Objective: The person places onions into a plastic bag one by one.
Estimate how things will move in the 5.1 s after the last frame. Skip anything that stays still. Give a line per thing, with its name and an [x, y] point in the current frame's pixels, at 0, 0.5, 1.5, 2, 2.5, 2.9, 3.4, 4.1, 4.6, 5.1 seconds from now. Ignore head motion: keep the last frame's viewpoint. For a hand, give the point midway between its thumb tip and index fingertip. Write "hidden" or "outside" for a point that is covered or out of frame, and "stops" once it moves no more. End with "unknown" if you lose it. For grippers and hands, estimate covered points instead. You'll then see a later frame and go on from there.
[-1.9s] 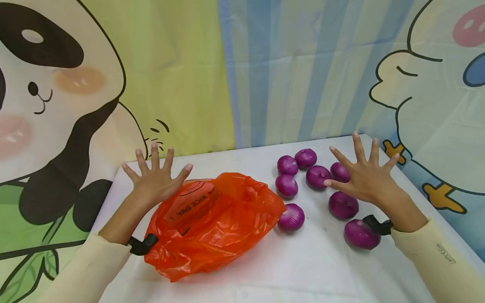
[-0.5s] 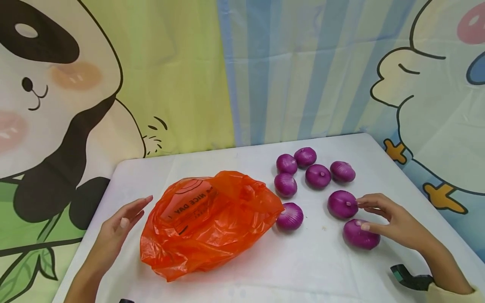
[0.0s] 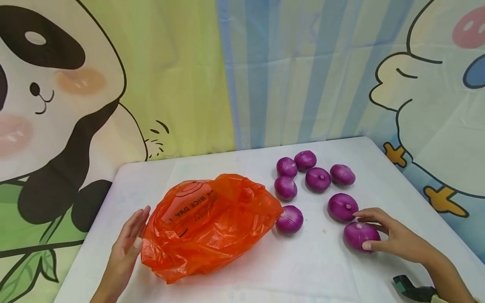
red plastic bag: [211, 226] [213, 226] [221, 225] [221, 225] [224, 226] [224, 232] [226, 236] [221, 228] [220, 222] [219, 220]
purple onion: [361, 237] [360, 239] [339, 215] [325, 201] [296, 188] [242, 191] [186, 203] [202, 204] [201, 206] [205, 199]
left hand: [140, 221] [151, 216] [163, 207] [173, 203] [172, 202] [173, 202] [172, 208] [174, 202] stops
right hand: [357, 230] [355, 237] [336, 215] [323, 204] [295, 193] [239, 197] [179, 209] [193, 208] [193, 210] [196, 201]

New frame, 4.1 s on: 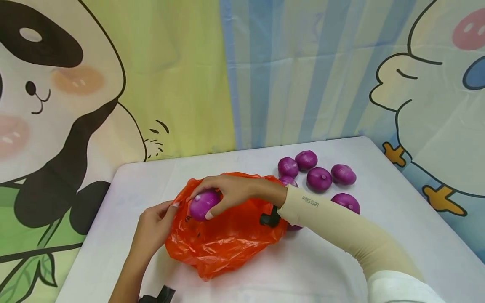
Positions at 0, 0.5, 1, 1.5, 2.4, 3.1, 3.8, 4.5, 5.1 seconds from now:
red plastic bag: [224, 230] [223, 223] [222, 221] [224, 220] [225, 219] [224, 215] stops
purple onion: [294, 226] [294, 226] [294, 226] [294, 226] [294, 226] [294, 226] [294, 226] [294, 226] [296, 215]
left hand: [175, 204] [176, 203] [176, 203] [181, 203] [177, 204] [167, 201] stops
right hand: [195, 210] [195, 211] [198, 202] [198, 202] [198, 208] [219, 189] [268, 178] [296, 197] [291, 213]

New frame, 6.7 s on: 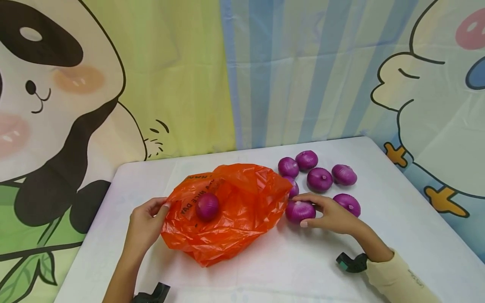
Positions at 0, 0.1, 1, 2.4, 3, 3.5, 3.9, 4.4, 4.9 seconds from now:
purple onion: [300, 211] [303, 209] [300, 186] [226, 190] [207, 194] [206, 200] [204, 200] [206, 196] [209, 188]
right hand: [296, 212] [299, 209] [298, 184] [222, 189] [203, 194] [200, 201] [198, 201] [200, 198] [203, 188]

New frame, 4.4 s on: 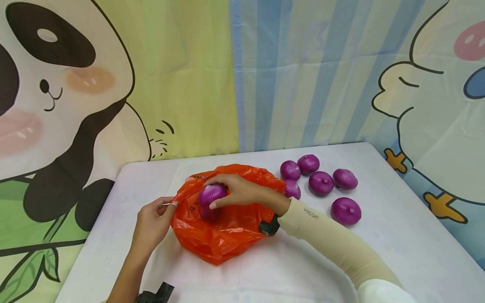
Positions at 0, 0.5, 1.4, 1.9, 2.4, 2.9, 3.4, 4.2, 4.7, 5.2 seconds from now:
purple onion: [213, 195] [215, 188] [223, 188] stops
right hand: [205, 198] [208, 188] [214, 187] [212, 190] [212, 187] [211, 188] [227, 173] [266, 161] [282, 168] [287, 174]

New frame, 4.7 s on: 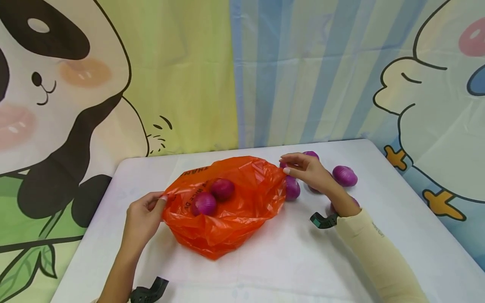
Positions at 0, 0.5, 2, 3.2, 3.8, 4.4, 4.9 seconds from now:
purple onion: [292, 189] [292, 189] [294, 178] [267, 163] [235, 170] [209, 184] [200, 204]
right hand: [282, 165] [287, 171] [289, 176] [266, 164] [232, 170] [205, 186] [194, 206]

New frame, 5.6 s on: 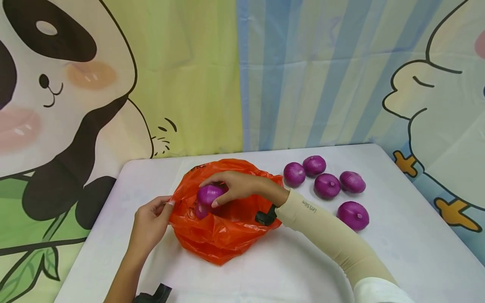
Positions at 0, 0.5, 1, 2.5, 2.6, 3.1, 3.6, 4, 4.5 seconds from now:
purple onion: [210, 195] [208, 199] [238, 221] hidden hidden hidden hidden hidden hidden
right hand: [203, 198] [196, 201] [197, 199] [244, 156] [249, 155] [272, 156] [288, 160] [287, 164] [285, 169]

